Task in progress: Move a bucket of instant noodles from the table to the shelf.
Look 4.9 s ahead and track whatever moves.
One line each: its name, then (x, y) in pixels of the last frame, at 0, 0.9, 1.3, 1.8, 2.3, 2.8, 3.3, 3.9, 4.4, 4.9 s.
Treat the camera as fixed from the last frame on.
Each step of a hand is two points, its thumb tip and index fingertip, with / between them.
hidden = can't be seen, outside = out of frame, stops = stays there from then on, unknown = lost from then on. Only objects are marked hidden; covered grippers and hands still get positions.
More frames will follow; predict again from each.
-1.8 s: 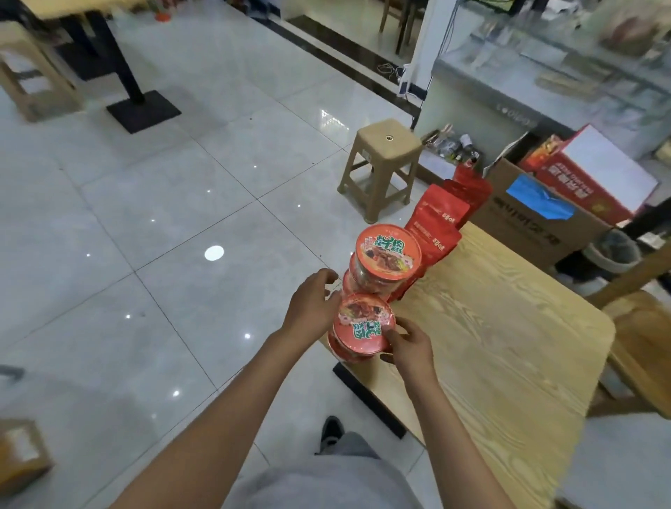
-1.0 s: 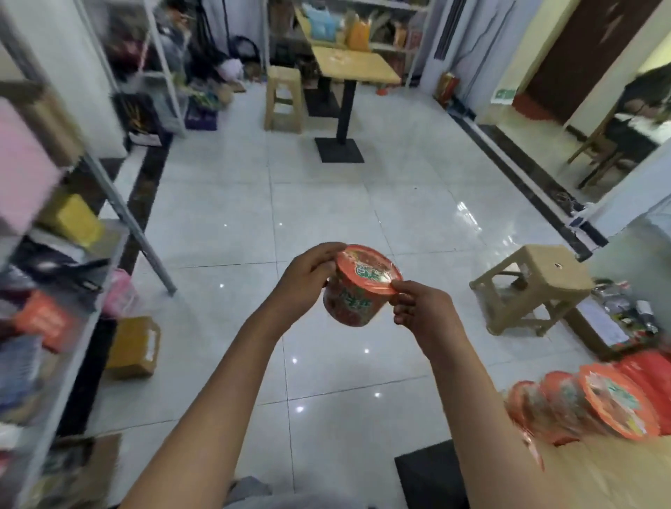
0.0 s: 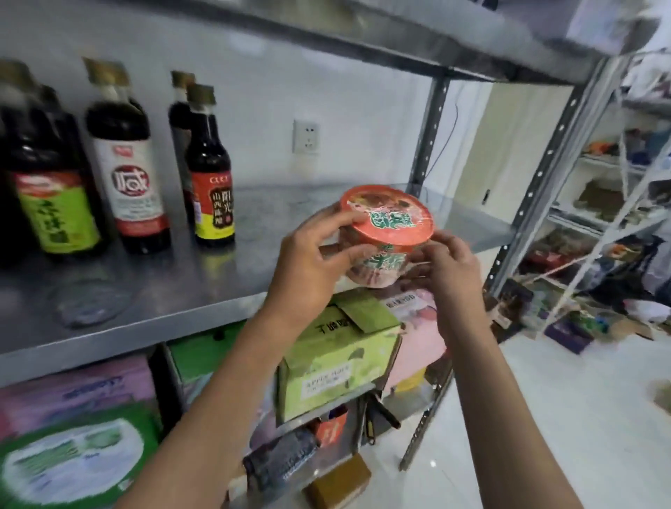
orange instant noodle bucket: (382, 236) (265, 182) (264, 188) stops
left hand: (375, 250)/(367, 213) (256, 179)/(251, 172) (273, 174)/(257, 158) (395, 243)/(406, 221) outside unknown
right hand: (427, 249)/(421, 236) (317, 222)/(309, 214) (332, 217)/(325, 212) (448, 294)/(458, 282) outside unknown

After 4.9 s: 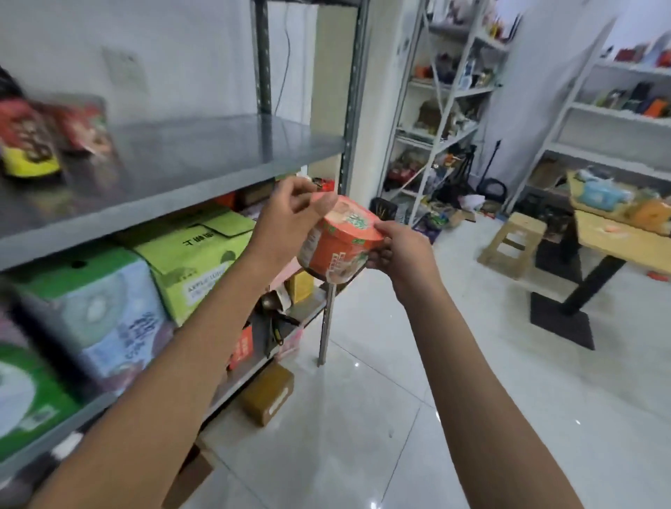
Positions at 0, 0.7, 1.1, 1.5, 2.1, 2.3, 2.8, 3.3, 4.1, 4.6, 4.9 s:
orange instant noodle bucket: (339, 239) (152, 117) (100, 57) (68, 63) stops
left hand: (330, 195)/(320, 193) (146, 110)/(126, 92) (83, 41)/(64, 34) (30, 28)/(33, 28) (31, 31)/(25, 29) (84, 32)/(82, 25) (275, 134)/(280, 129) (512, 316)/(522, 301) unknown
right hand: (373, 225)/(369, 235) (193, 95)/(181, 108) (169, 135)/(163, 144) (160, 137)/(154, 144) (159, 143)/(152, 148) (175, 135)/(172, 143) (307, 173)/(302, 158) (532, 340)/(536, 322) unknown

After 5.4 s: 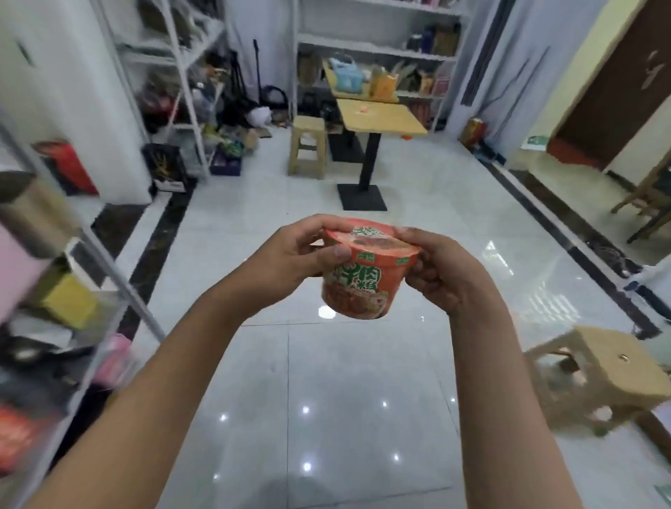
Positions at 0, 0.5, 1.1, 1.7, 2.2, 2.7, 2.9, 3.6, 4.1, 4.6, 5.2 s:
orange instant noodle bucket: (365, 270) outside outside outside outside stops
orange instant noodle bucket: outside outside outside outside outside outside outside outside outside outside (453, 361)
left hand: (348, 246)/(356, 228) outside unknown
right hand: (397, 231)/(394, 242) outside outside outside outside outside outside (487, 439)/(510, 416) outside outside (499, 350)/(490, 348)

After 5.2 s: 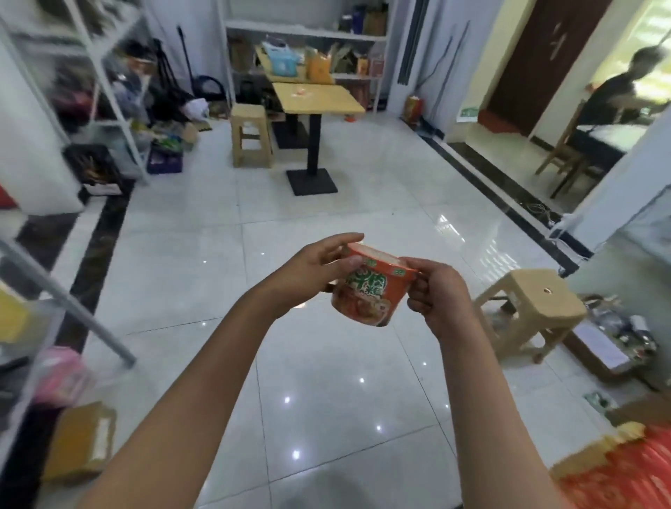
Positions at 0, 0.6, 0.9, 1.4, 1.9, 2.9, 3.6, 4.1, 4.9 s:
orange instant noodle bucket: (371, 285) outside outside hidden hidden hidden hidden hidden hidden
left hand: (359, 257)/(365, 236) outside unknown
right hand: (406, 268)/(399, 268) outside outside outside outside outside (171, 228)/(172, 214) (566, 479)/(564, 460) outside

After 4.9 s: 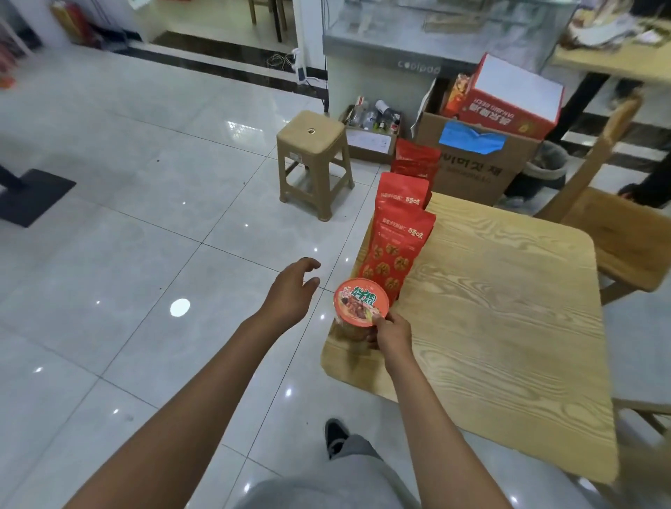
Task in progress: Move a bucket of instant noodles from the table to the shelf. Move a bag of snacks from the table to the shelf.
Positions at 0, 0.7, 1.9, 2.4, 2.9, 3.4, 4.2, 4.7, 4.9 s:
orange instant noodle bucket: (361, 306) (90, 269) hidden hidden hidden hidden hidden hidden hidden
left hand: (315, 278)/(318, 266) (57, 243)/(44, 205) unknown
right hand: (376, 322)/(370, 313) (178, 229)/(181, 232) unknown

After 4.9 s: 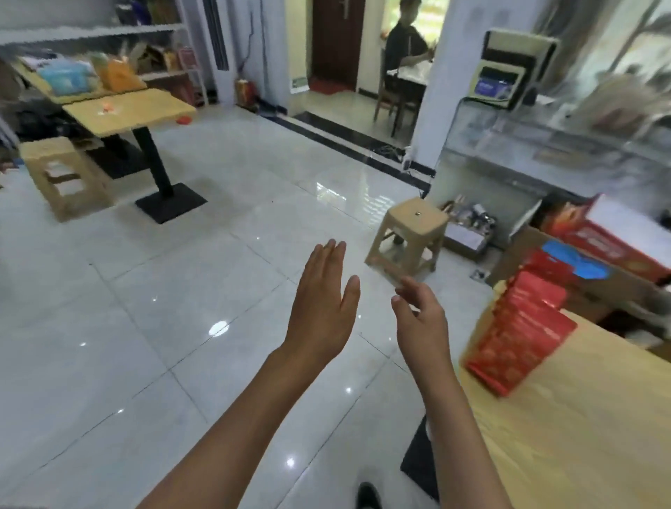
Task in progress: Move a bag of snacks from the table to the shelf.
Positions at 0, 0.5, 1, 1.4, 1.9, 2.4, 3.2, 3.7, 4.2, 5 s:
red snack bag: (519, 348) (519, 348) (521, 348) (522, 349) (412, 271) outside hidden hidden hidden hidden
left hand: (355, 272)/(343, 235) (509, 316)/(502, 296) (507, 336)/(495, 319) (495, 335)/(484, 320) (393, 290)/(380, 278) outside unknown
right hand: (397, 294)/(396, 275) (557, 359)/(561, 355) (533, 372)/(537, 368) (530, 373)/(528, 372) (434, 291)/(430, 294) (59, 321)/(52, 331) unknown

